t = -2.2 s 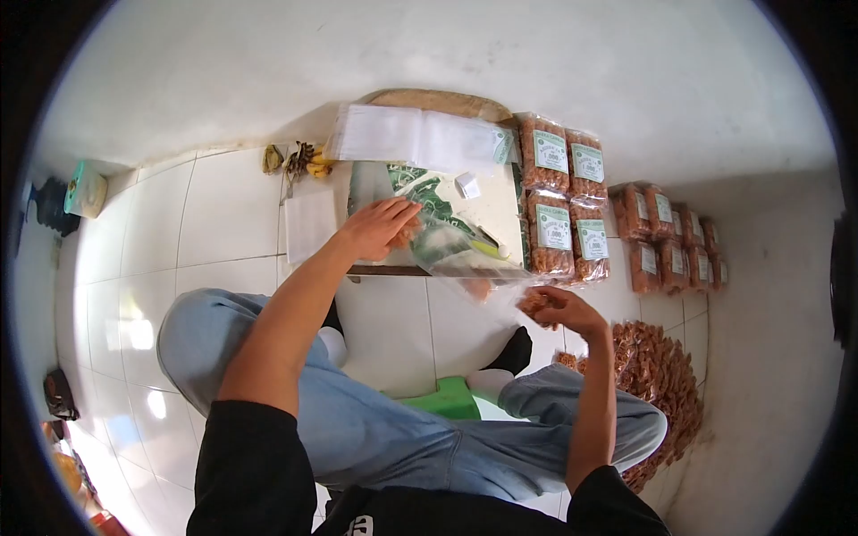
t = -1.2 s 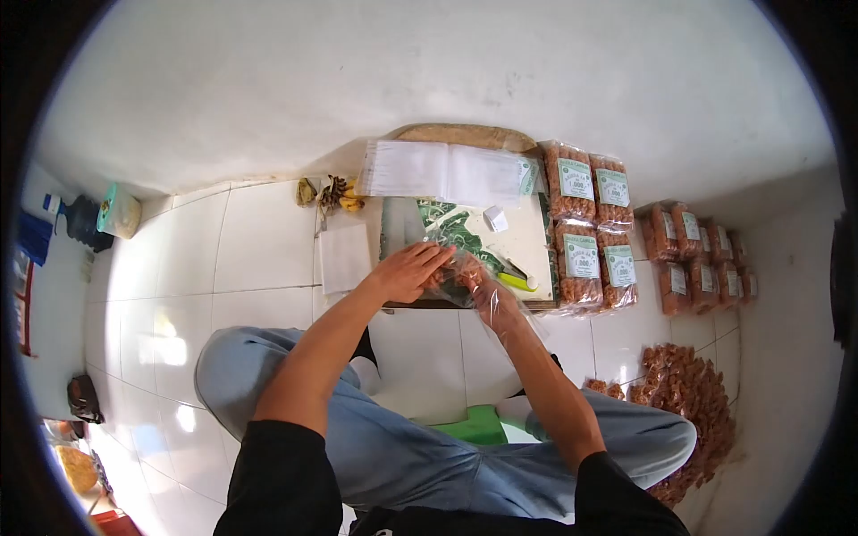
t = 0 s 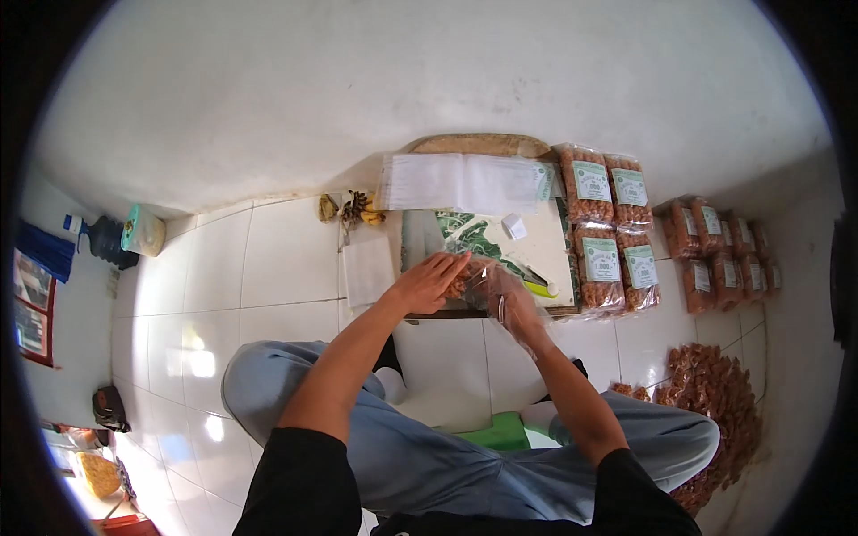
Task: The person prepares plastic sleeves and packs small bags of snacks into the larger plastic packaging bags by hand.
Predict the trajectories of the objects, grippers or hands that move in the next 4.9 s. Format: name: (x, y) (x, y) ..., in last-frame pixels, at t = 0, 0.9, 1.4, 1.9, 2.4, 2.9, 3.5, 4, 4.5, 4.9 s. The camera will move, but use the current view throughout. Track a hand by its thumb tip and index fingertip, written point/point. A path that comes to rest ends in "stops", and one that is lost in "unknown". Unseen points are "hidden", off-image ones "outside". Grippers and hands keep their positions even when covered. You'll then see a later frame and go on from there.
large clear plastic packaging bag: (491, 291) (491, 288) (489, 285) (493, 280) (492, 278) (488, 276) (488, 273) (487, 274) (484, 272) (478, 273)
bunch of small orange snack packets: (468, 284) (468, 281) (468, 276) (474, 271) (471, 269) (471, 266) (467, 259) (465, 262) (461, 260) (451, 259)
left hand: (439, 294)/(464, 251) (441, 291)/(465, 248) (442, 291)/(463, 246) (442, 292)/(463, 248) (444, 293)/(467, 247) (445, 291)/(471, 248) (458, 293)/(465, 233) stops
right hand: (492, 292)/(494, 265) (489, 290)/(488, 252) (486, 281)/(492, 265) (494, 286)/(498, 263) (488, 282)/(485, 264) (482, 262)/(486, 256) (481, 256)/(478, 251) (476, 250)/(474, 255) (468, 259)/(468, 253) (463, 257)/(462, 259)

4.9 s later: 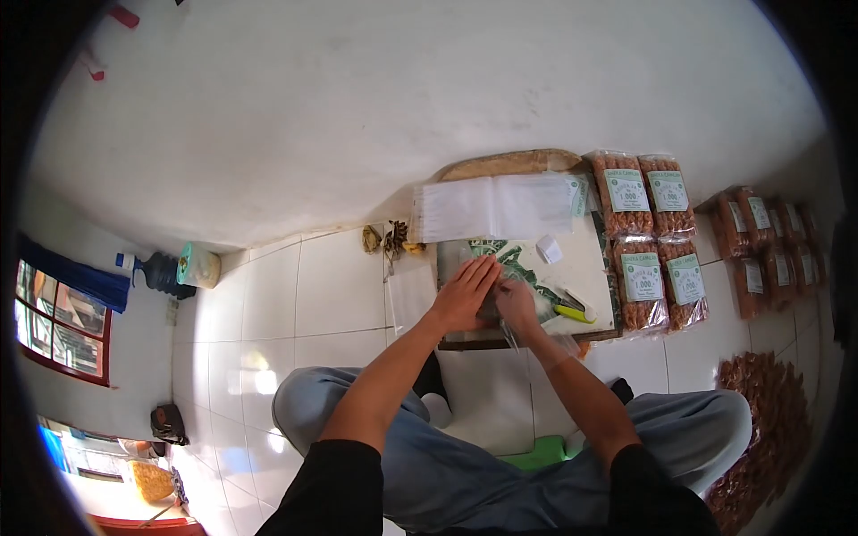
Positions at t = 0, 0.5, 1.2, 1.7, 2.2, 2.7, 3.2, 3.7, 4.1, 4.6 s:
large clear plastic packaging bag: (512, 303) (507, 301) (507, 291) (506, 294) (503, 294) (504, 296) (500, 301) (498, 306) (500, 310) (495, 305)
bunch of small orange snack packets: (484, 289) (472, 289) (480, 279) (481, 279) (476, 276) (476, 273) (473, 274) (474, 272) (478, 273) (467, 277)
left hand: (492, 321)/(496, 263) (459, 266)/(435, 264) (474, 266)/(452, 260) (465, 255)/(457, 271) (471, 256)/(450, 260) (472, 258)/(461, 250) (479, 258)/(465, 249) (479, 258)/(465, 249) (481, 261)/(468, 250) (435, 273)/(431, 280)
right hand: (496, 287)/(496, 288) (493, 289)/(500, 271) (496, 284)/(500, 275) (496, 282)/(502, 279) (481, 292)/(484, 271) (488, 292)/(492, 267) (484, 295)/(484, 269) (475, 299)/(477, 298) (471, 303)/(475, 300) (475, 295)/(479, 290)

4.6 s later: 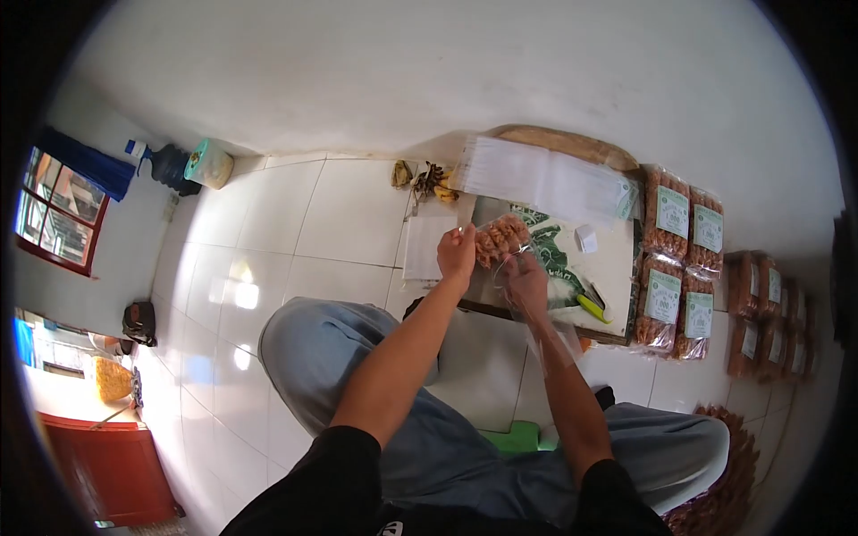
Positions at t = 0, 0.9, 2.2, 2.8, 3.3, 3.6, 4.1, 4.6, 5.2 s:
large clear plastic packaging bag: (520, 276) (516, 276) (508, 275) (516, 272) (519, 280) (524, 282) (542, 282) (541, 271) (532, 274)
bunch of small orange snack packets: hidden hidden hidden hidden hidden hidden (655, 445) (655, 445) (636, 428)
left hand: (470, 225)/(461, 232) (478, 231)/(469, 237) (487, 240)/(464, 227) (492, 228)/(479, 206) (514, 242)/(513, 214) (518, 248)/(518, 218) (523, 295)/(538, 230) (512, 302)/(537, 238) (541, 318)/(594, 247)
right hand: (505, 259)/(509, 256) (488, 268)/(493, 267) (495, 260)/(495, 269) (509, 258)/(517, 238) (500, 267)/(522, 233) (532, 295)/(550, 270) (578, 345)/(577, 337) (640, 402)/(643, 407) (650, 420)/(652, 450)

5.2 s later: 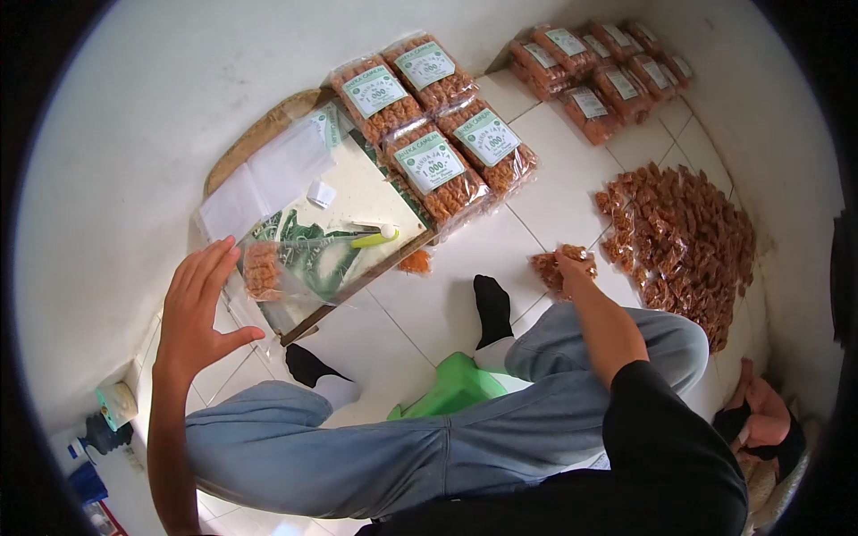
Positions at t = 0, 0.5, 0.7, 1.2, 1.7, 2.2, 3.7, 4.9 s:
bunch of small orange snack packets: (554, 267) (495, 240) (490, 242) (485, 248) (480, 248) (478, 258) (505, 275) (254, 378)
small orange snack packet: hidden hidden hidden (510, 227) (532, 241) stops
left hand: (265, 334)/(237, 246) (241, 319)/(218, 236) (231, 322)/(208, 245) (225, 337)/(198, 266) (230, 344)/(205, 276) (235, 351)/(211, 287) (235, 368)/(209, 307) (190, 346)/(254, 353)
right hand: (559, 250)/(591, 267) (526, 238)/(527, 216) (517, 237)/(502, 219) (511, 236)/(513, 220) (467, 251)/(463, 236) (465, 265)/(460, 231) (496, 293)/(493, 275) (269, 418)/(204, 365)

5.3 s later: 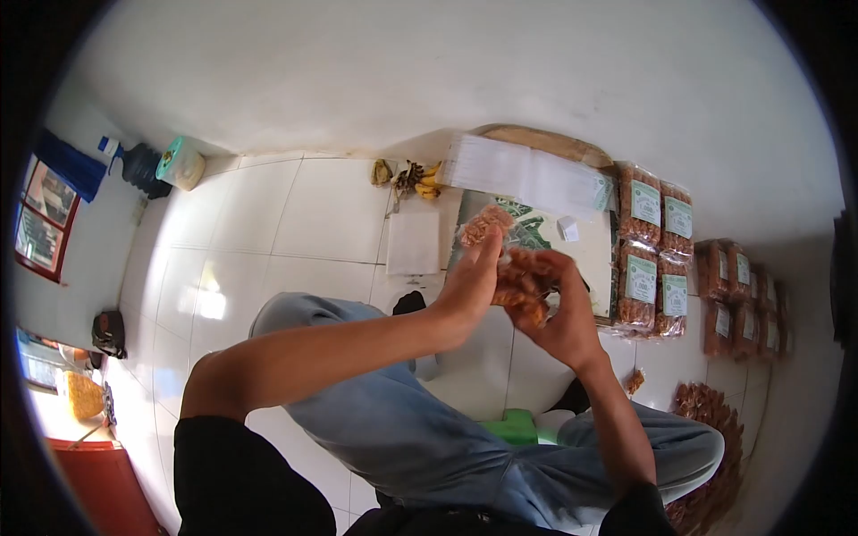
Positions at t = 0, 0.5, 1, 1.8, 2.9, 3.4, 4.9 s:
large clear plastic packaging bag: (507, 245) (507, 245) (507, 245) (506, 267) (503, 271) (508, 270) (503, 275)
bunch of small orange snack packets: (485, 226) (485, 226) (485, 226) (485, 226) (485, 226) (485, 226) (490, 246)
bunch of small orange snack packets: (523, 285) (548, 275) (531, 306) (612, 343) (577, 358) (582, 335) (511, 286)
left hand: (498, 226)/(520, 250) (549, 284)/(527, 240) (542, 296)/(522, 284) (567, 347)/(555, 323) (554, 336)/(549, 335) (553, 340)/(550, 336) (491, 247)/(480, 221)
right hand: (513, 312)/(537, 255) (526, 304)/(568, 250) (521, 331)/(562, 280) (597, 353)/(623, 327) (570, 372)/(579, 339) (584, 338)/(581, 326) (502, 306)/(523, 263)

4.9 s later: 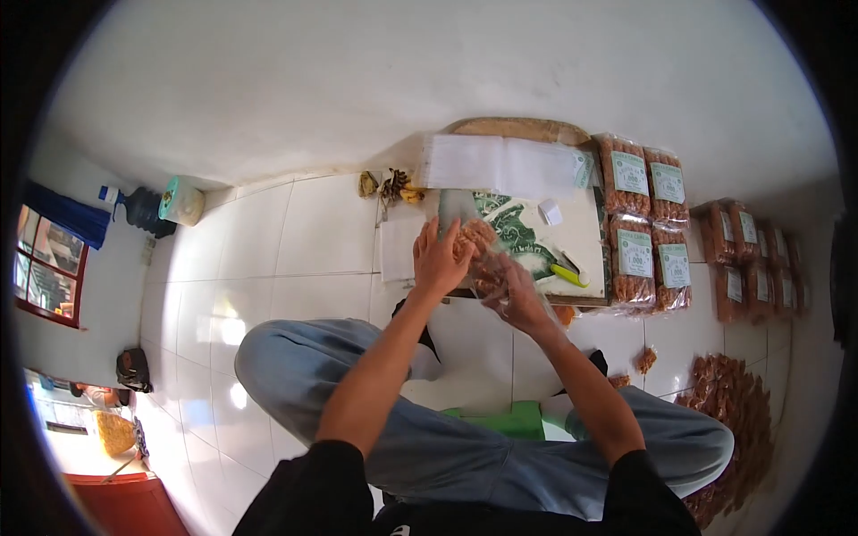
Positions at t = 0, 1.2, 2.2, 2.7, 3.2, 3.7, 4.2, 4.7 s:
large clear plastic packaging bag: (493, 268) (487, 279) (493, 277) (493, 276) (493, 277) (494, 277) (487, 292) (487, 291)
bunch of small orange snack packets: (493, 279) (481, 278) stops
left hand: (467, 242)/(453, 219) (509, 327)/(517, 340) (466, 259)/(444, 241) (476, 280)/(446, 238) (473, 259)/(446, 232) (482, 258)/(448, 231) stops
right hand: (488, 300)/(502, 254) (485, 302)/(492, 266) (488, 300)/(494, 270) (488, 300)/(491, 276) (494, 286)/(492, 284) (553, 369)/(540, 356) (635, 391)/(649, 372) (620, 385)/(621, 369)

